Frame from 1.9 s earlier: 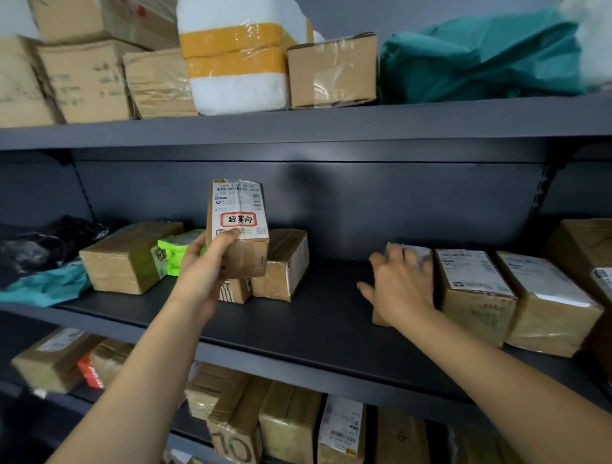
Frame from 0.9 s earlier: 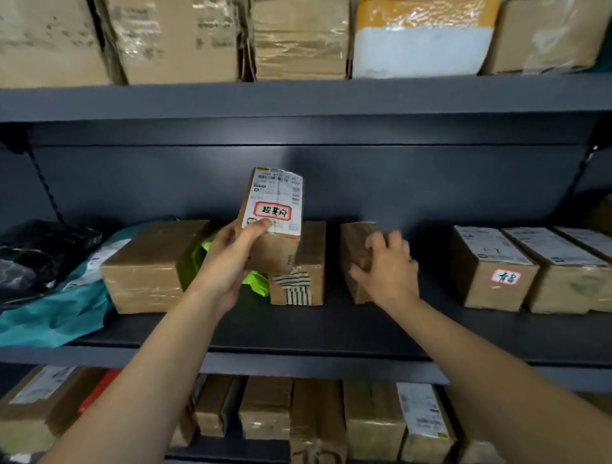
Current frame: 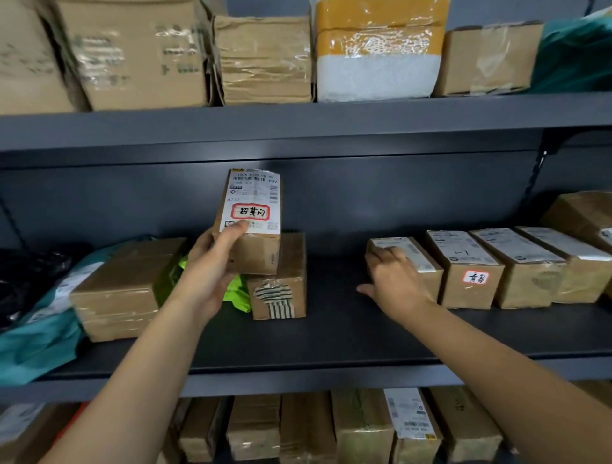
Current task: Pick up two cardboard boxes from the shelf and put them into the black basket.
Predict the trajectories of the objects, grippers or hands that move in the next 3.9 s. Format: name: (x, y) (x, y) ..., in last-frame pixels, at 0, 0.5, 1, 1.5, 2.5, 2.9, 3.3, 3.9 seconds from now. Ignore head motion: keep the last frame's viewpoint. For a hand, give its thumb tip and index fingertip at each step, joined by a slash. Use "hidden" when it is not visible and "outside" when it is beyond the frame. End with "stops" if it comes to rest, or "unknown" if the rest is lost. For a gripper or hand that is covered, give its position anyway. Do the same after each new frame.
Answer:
small cardboard box with long white label and red-bordered sticker: (250, 220) (199, 230) (209, 232) (246, 236) (245, 260) (264, 276) (451, 370) hidden
cardboard box with striped tape and blue-bordered sticker: (281, 281) (277, 269) (312, 262) (320, 272) (321, 268) (374, 286) outside hidden
left hand: (245, 222)/(239, 217) (193, 234)/(190, 231) (203, 235)/(201, 234) (242, 241)/(233, 236) (241, 272)/(226, 260) (250, 289)/(244, 268) (443, 391)/(419, 349) unknown
right hand: (355, 283)/(365, 252) (241, 301)/(263, 258) (297, 296)/(308, 256) (307, 291)/(353, 234) (320, 301)/(360, 254) (364, 349)/(428, 288) outside unknown

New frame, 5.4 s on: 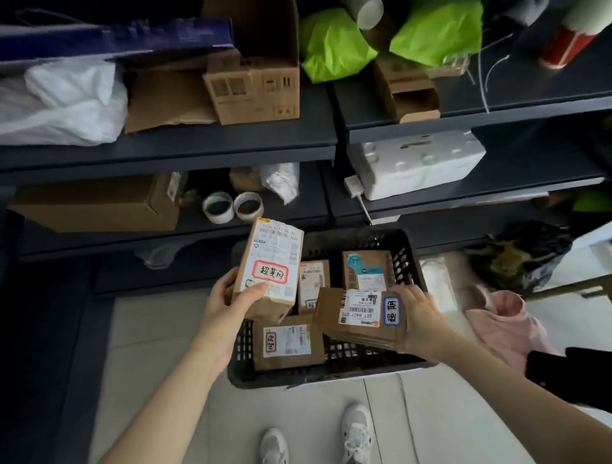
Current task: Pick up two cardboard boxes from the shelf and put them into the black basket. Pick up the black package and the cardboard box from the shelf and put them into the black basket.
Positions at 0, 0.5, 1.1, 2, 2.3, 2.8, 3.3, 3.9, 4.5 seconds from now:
small cardboard box with long white label and red-bordered sticker: (270, 269) (292, 289) (302, 302) (285, 282) (280, 282) (261, 285) (260, 289) (260, 289) hidden
cardboard box with striped tape and blue-bordered sticker: (361, 316) (363, 330) (356, 340) (345, 344) (345, 344) (345, 344) (345, 344) hidden hidden
left hand: (273, 288)/(248, 268) (290, 303)/(281, 292) (301, 316)/(287, 302) (291, 310)/(264, 275) (231, 300)/(217, 284) (230, 313)/(226, 291) (223, 311)/(212, 281) unknown
right hand: (383, 345)/(386, 287) (394, 344)/(383, 302) (383, 349)/(370, 314) (275, 288)/(299, 276) (271, 286)/(306, 262) (253, 298)/(274, 264) (272, 295)/(272, 268) outside unknown

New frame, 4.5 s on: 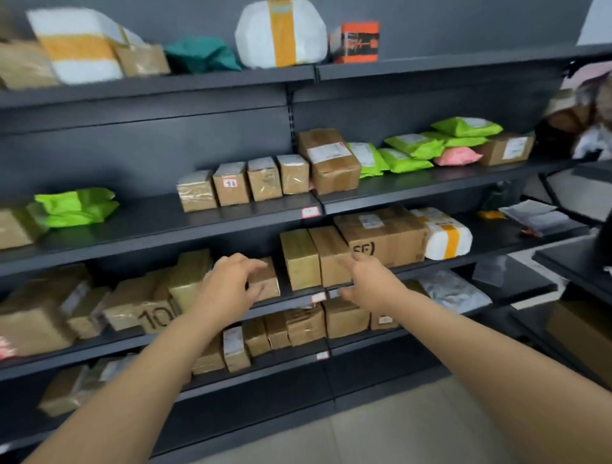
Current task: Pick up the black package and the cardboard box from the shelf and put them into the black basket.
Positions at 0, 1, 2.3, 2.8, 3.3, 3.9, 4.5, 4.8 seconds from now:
larger lime green mailer bag: (75, 201) (75, 201) (118, 178) (157, 201) (172, 196) (177, 199) stops
smaller lime green mailer bag: (80, 217) (80, 217) (80, 210) (100, 217) (115, 213) (111, 211) (124, 212) (124, 212)
larger taped cardboard box with square label and red-bordered sticker: (17, 226) (17, 226) (17, 226) (17, 226) (17, 226) (19, 222) (45, 217) (45, 216)
left hand: (264, 278)/(268, 257) (74, 227)/(70, 214) (54, 206)/(53, 190) (93, 223)/(93, 208) (86, 210)/(86, 193) (16, 216)/outside outside/(2, 211) outside/(8, 213)
right hand: (337, 288)/(336, 256) (143, 207)/(138, 187) (122, 174)/(120, 175) (140, 203)/(150, 189) (103, 200)/(107, 184) (74, 224)/(84, 208) (25, 203)/(38, 184) (2, 212)/(18, 187)

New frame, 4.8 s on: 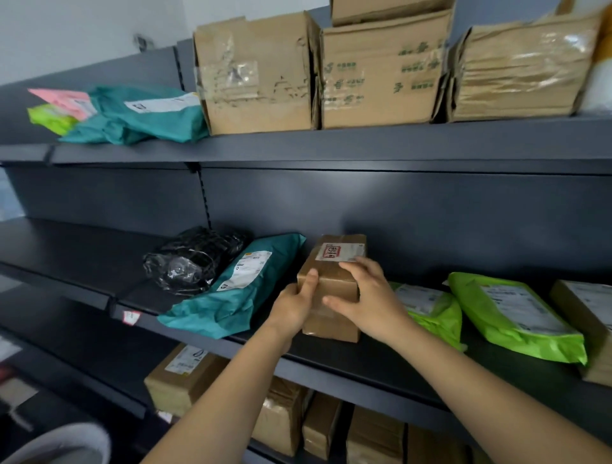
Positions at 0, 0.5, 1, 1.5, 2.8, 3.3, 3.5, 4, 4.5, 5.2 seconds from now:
larger taped cardboard box with square label and red-bordered sticker: (334, 285) (342, 287) (278, 256) (238, 253) (254, 257) (250, 259) (253, 259) (266, 257) outside hidden
black plastic package with white label: (194, 258) (194, 258) (194, 258) (205, 257) (220, 261) (215, 265) (215, 263) (194, 251) (342, 346) outside
left hand: (313, 265)/(314, 283) (285, 269)/(302, 286) (210, 254)/(213, 239) (200, 279)/(189, 239) (161, 248)/(158, 240) (171, 244)/(136, 242) (173, 252)/(140, 245) (121, 260)/(98, 239) (254, 422)/(236, 317) unknown
right hand: (322, 296)/(339, 255) (310, 290)/(374, 253) (257, 280)/(311, 230) (214, 272)/(241, 227) (231, 283)/(257, 236) (227, 288)/(253, 240) (229, 287)/(258, 240) (243, 306)/(270, 245) outside unknown

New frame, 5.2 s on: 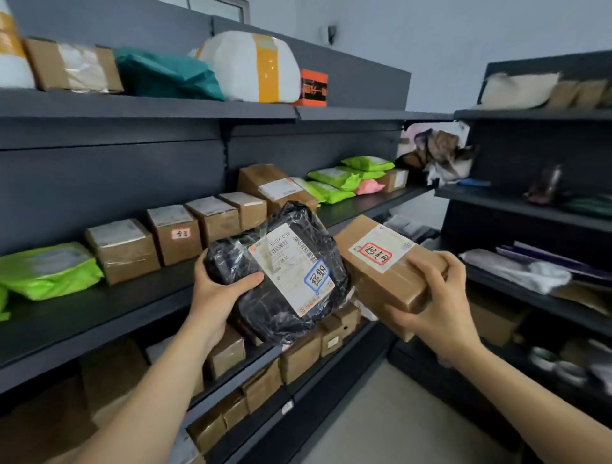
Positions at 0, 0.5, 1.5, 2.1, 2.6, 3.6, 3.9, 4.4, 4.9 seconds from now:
larger taped cardboard box with square label and red-bordered sticker: (389, 271) (479, 255) outside outside outside outside outside stops
black plastic package with white label: (279, 274) (394, 242) outside (603, 357) (591, 369) outside outside outside outside
left hand: (262, 277)/(219, 247) (379, 246)/(349, 228) (601, 343)/(555, 312) (583, 359)/(549, 332) (573, 372)/(541, 346) outside/(598, 402) outside/(603, 403) outside/(590, 416) outside/(607, 444)
right hand: (385, 311)/(406, 258) (472, 288)/(499, 256) outside outside outside outside outside outside outside

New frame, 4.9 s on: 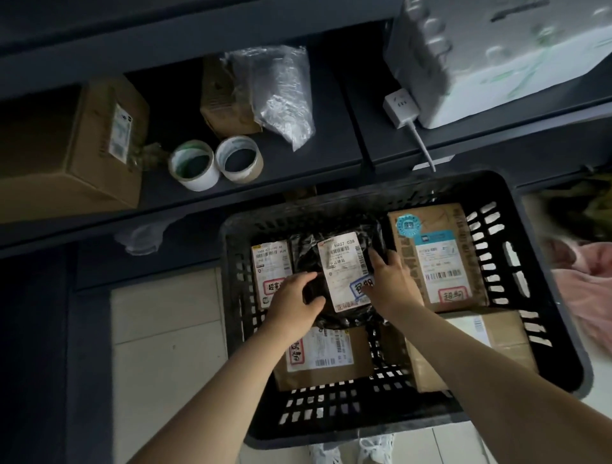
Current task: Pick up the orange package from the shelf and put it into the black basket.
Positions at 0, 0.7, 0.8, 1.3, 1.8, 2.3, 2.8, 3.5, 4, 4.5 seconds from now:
black plastic package with white label: (339, 276) (318, 356) (318, 356) hidden hidden hidden hidden hidden hidden hidden
left hand: (323, 294)/(315, 268) outside unknown
right hand: (363, 284)/(372, 243) (50, 356)/(47, 254) outside unknown

